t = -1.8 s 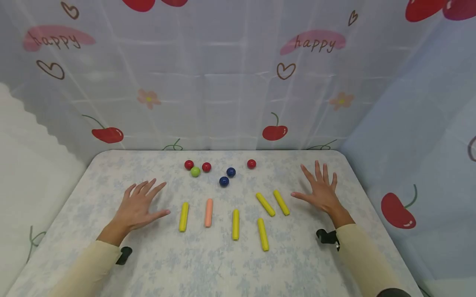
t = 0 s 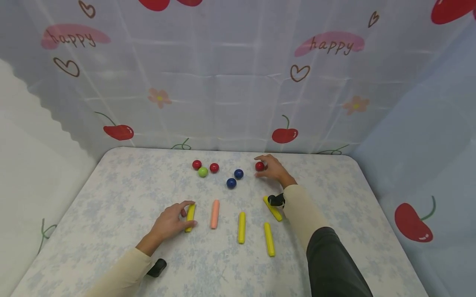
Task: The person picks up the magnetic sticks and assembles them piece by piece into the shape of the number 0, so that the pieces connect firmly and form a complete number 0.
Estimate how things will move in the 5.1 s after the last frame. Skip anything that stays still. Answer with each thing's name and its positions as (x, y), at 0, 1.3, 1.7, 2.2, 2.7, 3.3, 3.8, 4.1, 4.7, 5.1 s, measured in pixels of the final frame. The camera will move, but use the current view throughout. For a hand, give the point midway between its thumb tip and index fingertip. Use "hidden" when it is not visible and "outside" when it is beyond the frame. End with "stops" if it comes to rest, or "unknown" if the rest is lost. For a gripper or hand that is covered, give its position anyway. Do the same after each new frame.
yellow magnetic stick: (190, 218) (193, 205) (208, 196) (223, 191) (226, 183) (229, 179) stops
red magnetic ball: (260, 167) (259, 167) (260, 167) (259, 167) (260, 167) (259, 168) (263, 171) (256, 177) (245, 178) (245, 179)
blue magnetic ball: (231, 183) (231, 183) (231, 183) (231, 183) (236, 177) (239, 172) stops
blue magnetic ball: (239, 174) (239, 174) (239, 174) (239, 174) (243, 170) (249, 170) stops
left hand: (198, 213) (196, 204) (210, 196) (225, 190) (229, 183) (232, 179) stops
right hand: (257, 167) (259, 167) (259, 167) (259, 168) (259, 168) (259, 168) (262, 171) (256, 177) (247, 178) (246, 178)

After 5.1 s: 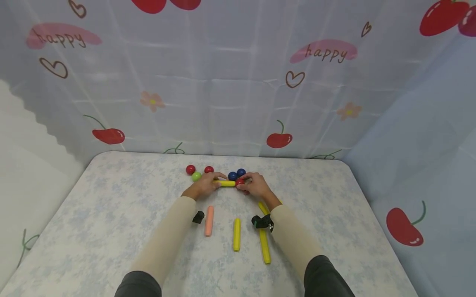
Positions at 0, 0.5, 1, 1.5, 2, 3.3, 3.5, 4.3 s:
green magnetic ball: (196, 177) (198, 177) (197, 179) (199, 181) (200, 182) (206, 183) stops
left hand: (226, 182) (205, 177) (201, 179) (202, 181) (203, 182) (208, 182) (204, 183) (216, 210)

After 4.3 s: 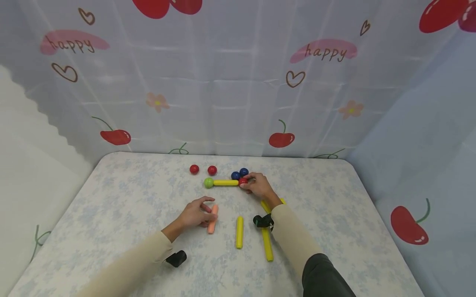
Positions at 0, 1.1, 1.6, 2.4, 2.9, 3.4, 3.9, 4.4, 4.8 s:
pink magnetic stick: (213, 219) (206, 211) (202, 203) (204, 200) stops
left hand: (218, 208) (209, 204) (205, 198) (207, 195) (208, 196) (196, 183) (194, 167) (198, 168) (197, 172)

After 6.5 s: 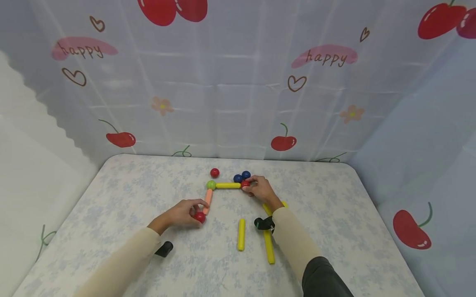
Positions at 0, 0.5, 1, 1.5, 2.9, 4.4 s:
left hand: (207, 217) (209, 220) (209, 219) (212, 220) (241, 223) (239, 228)

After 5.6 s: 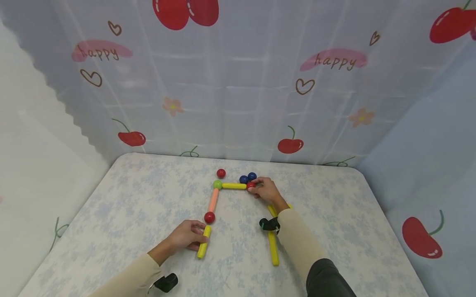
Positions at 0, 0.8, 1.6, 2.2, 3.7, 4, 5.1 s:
red magnetic ball: (221, 173) (221, 173) (221, 173) (221, 173) (213, 170) (210, 178) (197, 260)
left hand: (210, 234) (210, 232) (206, 199) (219, 169) (217, 170) (215, 178) (202, 262)

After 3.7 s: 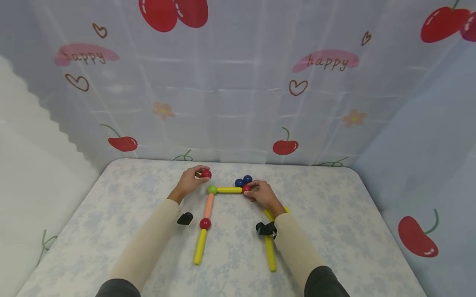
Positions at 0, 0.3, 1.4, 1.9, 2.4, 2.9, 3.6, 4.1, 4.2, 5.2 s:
red magnetic ball: (207, 174) (204, 183) (192, 269) (191, 271) (194, 269) (197, 269) (200, 265) stops
left hand: (211, 174) (209, 183) (197, 271) (196, 275) (200, 272) (204, 271) (205, 265) stops
right hand: (248, 189) (248, 189) (247, 188) (247, 189) (247, 188) (247, 188) (247, 187) (253, 193) (255, 199) (265, 245)

